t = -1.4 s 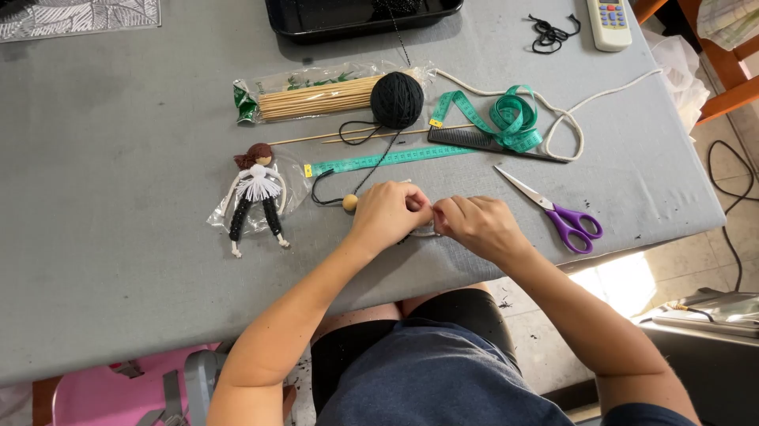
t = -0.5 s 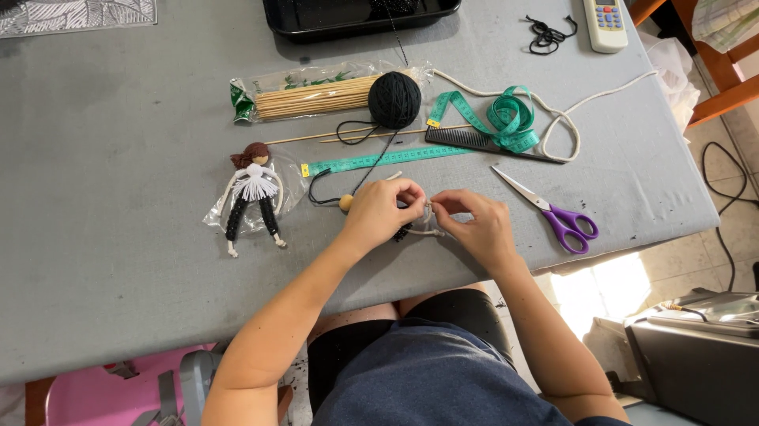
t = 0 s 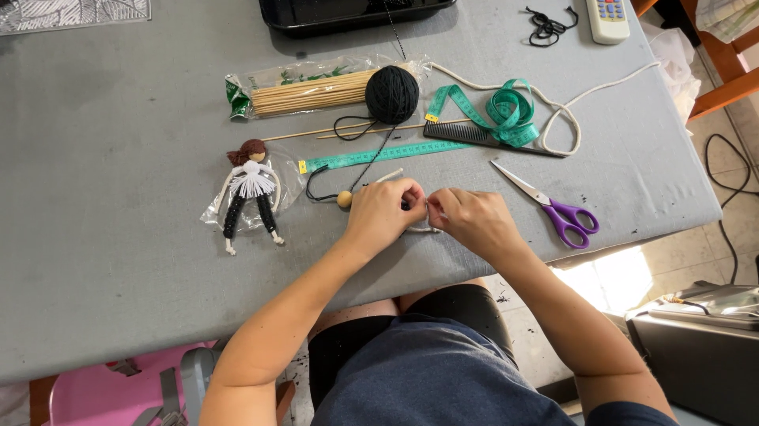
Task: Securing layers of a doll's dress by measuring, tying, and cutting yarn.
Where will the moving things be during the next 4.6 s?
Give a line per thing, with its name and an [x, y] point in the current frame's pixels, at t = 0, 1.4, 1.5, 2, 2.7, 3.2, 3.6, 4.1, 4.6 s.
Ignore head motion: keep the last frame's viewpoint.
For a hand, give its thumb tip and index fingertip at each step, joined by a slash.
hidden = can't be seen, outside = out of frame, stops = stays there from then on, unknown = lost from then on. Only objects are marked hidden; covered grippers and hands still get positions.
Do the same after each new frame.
left hand: [428, 203]/[418, 206] [424, 207]/[423, 215] [424, 210]/[422, 217] [426, 204]/[424, 210] [428, 200]/[428, 205] [423, 203]/[426, 200] [426, 196]/[433, 196] [435, 204]/[437, 204] [434, 212]/[435, 211]
right hand: [437, 202]/[442, 205] [431, 206]/[433, 205] [431, 212]/[433, 209] [431, 200]/[435, 199] [437, 200]/[439, 201] [433, 206]/[435, 201] [437, 195]/[436, 195] [444, 189]/[440, 187] [443, 208]/[451, 197]

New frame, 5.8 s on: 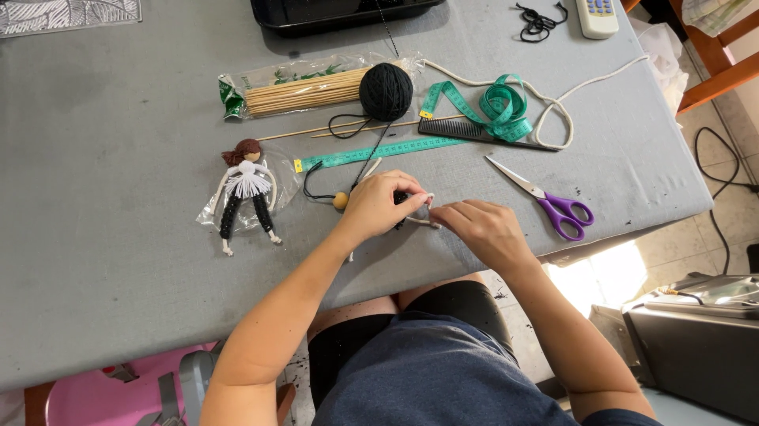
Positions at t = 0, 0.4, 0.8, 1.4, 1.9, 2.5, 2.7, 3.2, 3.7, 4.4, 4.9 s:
left hand: [426, 198]/[425, 198] [424, 201]/[424, 196] [425, 202]/[425, 198] [426, 202]/[418, 200] [426, 204]/[423, 196] [426, 202]/[425, 198] [428, 204]/[427, 199] [425, 207]/[421, 205] [427, 216]/[425, 205] [419, 198]/[420, 194] [423, 210]/[419, 205]
right hand: [440, 213]/[436, 215] [426, 200]/[427, 195] [427, 206]/[433, 185] [430, 199]/[430, 194] [432, 203]/[434, 201] [439, 201]/[434, 203] [435, 204]/[432, 205] [450, 210]/[448, 207] [448, 218]/[453, 214] [445, 221]/[449, 215] [427, 214]/[429, 204]

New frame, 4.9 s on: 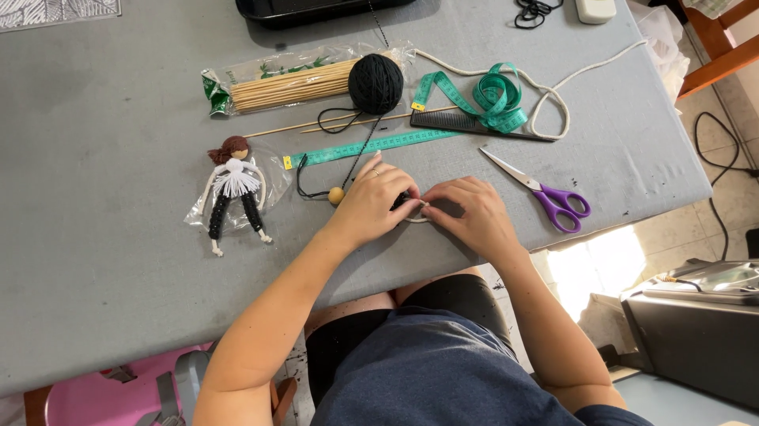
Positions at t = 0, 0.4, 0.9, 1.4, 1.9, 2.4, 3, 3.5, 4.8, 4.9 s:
left hand: [417, 204]/[413, 199] [424, 205]/[417, 204] [424, 208]/[412, 206] [427, 206]/[415, 204] [429, 200]/[421, 191] [420, 208]/[415, 199] [435, 207]/[426, 204] [437, 210]/[427, 211] stops
right hand: [421, 209]/[422, 199] [429, 211]/[431, 202] [435, 210]/[437, 200] [446, 212]/[463, 213] [442, 218]/[453, 197] [443, 211]/[438, 205] [444, 206]/[447, 204] [444, 206]/[450, 204] [555, 219]/[556, 191] [541, 236]/[547, 198]

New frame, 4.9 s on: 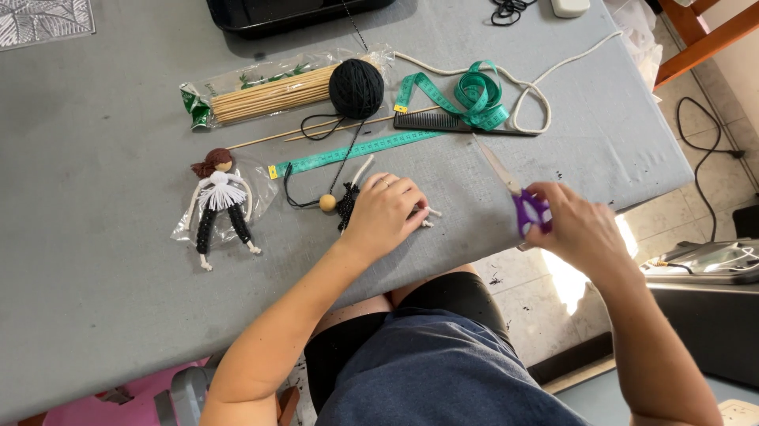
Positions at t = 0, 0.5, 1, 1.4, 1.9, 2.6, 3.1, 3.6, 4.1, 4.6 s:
purple-handled scissors: [519, 195] [450, 259] [447, 248] [447, 248] [449, 249] [450, 251] [451, 251] [451, 251] [469, 250] [471, 263]
left hand: [427, 209]/[419, 210] [428, 209]/[416, 208] [432, 218]/[425, 217] [431, 221]/[427, 217] [432, 221]/[429, 218] [435, 224]/[432, 221] [436, 227]/[433, 222] [435, 226]/[431, 223] [431, 214]/[424, 206] [428, 227]/[422, 224]
right hand: [528, 232]/[532, 194] [435, 285]/[442, 297] [431, 273]/[438, 281] [434, 275]/[442, 281] [434, 273]/[445, 281] [432, 271]/[447, 282] [434, 280]/[448, 281] [432, 274]/[449, 285] [451, 273]/[465, 284] [452, 286]/[468, 295]

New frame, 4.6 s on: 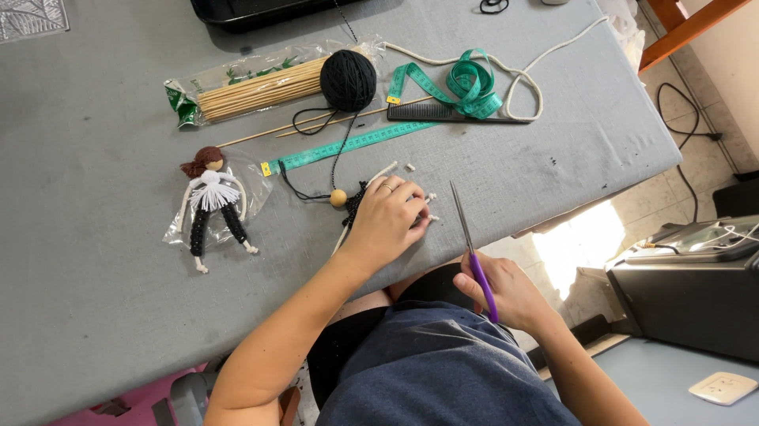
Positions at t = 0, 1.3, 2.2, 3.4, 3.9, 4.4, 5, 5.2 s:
black-dress yarn doll with wooden bead head: [376, 209] [381, 209] [382, 208] [368, 217] [347, 218] stops
purple-handled scissors: [472, 253] [454, 256] [456, 257] [520, 177] stops
left hand: [426, 219]/[420, 217] [436, 229]/[430, 225] [435, 227]/[429, 223] [356, 226]/[353, 204] [328, 227]/[323, 208] [293, 258]/[283, 245] [229, 295]/[221, 290] [289, 274]/[270, 259]
right hand: [453, 277]/[469, 285] [435, 282]/[447, 286] [437, 281]/[453, 293] [422, 221]/[425, 215] [455, 187]/[454, 184] [420, 180]/[420, 175] [527, 276]/[508, 269] [438, 234]/[433, 226]

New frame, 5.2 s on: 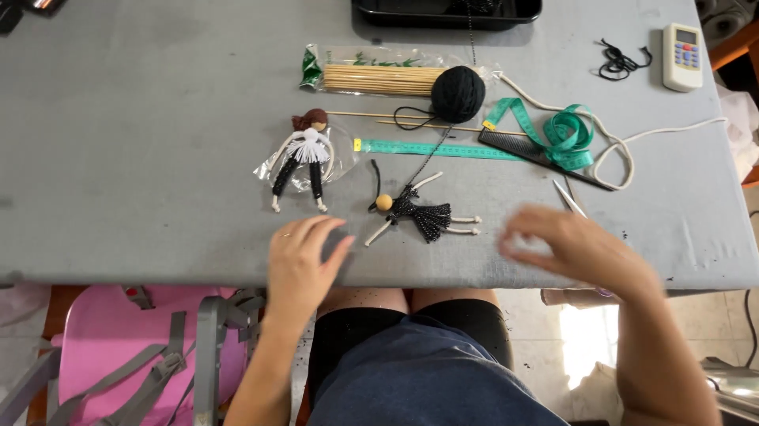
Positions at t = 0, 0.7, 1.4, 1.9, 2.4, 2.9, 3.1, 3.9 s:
black-dress yarn doll with wooden bead head: [419, 213] [425, 214] [389, 194] [343, 153] stops
plain black yarn ball: [458, 93] [458, 93] [458, 93] [458, 93] [458, 93] [458, 93] [454, 96] [442, 91]
sparkly black yarn ball: [478, 4] [478, 4] [478, 4] [478, 4] [478, 4] [478, 4] [478, 4] outside
left hand: [354, 243]/[343, 223] [396, 230]/[391, 230] [383, 161]/[391, 157] [321, 167]/[310, 153] [328, 107]/[330, 100] [347, 102]/[353, 92] [402, 114]/[403, 90] [445, 101]/[443, 68]
right hand: [505, 257]/[502, 249] [386, 197]/[394, 193] [375, 146]/[380, 133] [353, 102]/[359, 93] [408, 175]/[403, 165] [448, 108]/[461, 69] [433, 123]/[437, 61] outside

